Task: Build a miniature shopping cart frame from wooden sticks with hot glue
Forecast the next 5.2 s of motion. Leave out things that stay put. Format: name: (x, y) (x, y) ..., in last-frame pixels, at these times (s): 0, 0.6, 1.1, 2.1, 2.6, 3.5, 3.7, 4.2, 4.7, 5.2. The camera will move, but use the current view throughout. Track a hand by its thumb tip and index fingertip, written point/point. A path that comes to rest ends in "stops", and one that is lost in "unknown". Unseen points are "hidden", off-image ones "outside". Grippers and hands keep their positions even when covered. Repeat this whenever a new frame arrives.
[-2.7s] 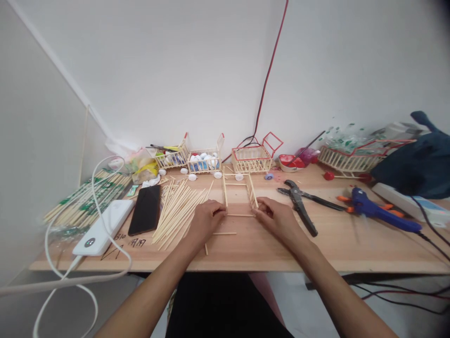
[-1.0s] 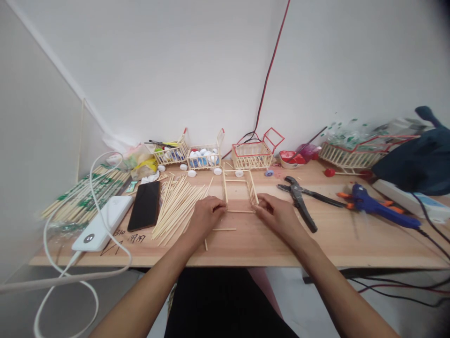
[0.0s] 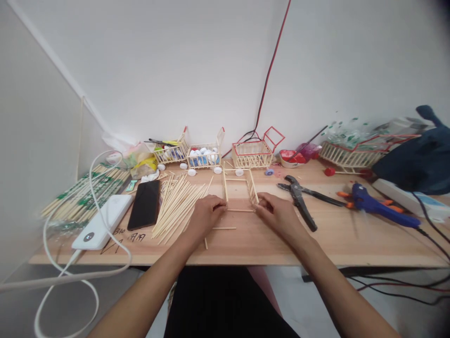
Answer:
left hand: (224, 208)/(227, 210) (224, 208)/(227, 210) (224, 208)/(227, 210) (222, 208)/(227, 187) stops
right hand: (255, 205)/(255, 205) (255, 205)/(254, 203) (255, 206)/(254, 202) (255, 205)/(254, 203) (254, 205)/(254, 202) (256, 205)/(252, 182) stops

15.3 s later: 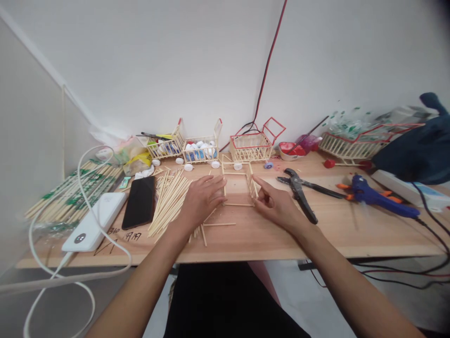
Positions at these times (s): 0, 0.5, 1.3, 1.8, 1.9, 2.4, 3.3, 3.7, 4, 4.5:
right hand: (256, 200)/(253, 176) (256, 200)/(252, 175) (256, 200)/(253, 176) (256, 200)/(253, 176) (256, 200)/(253, 176) (255, 199)/(252, 176) (267, 188)/(259, 177) (271, 183)/(264, 178) (266, 171)/(261, 176) (245, 169)/(255, 182)

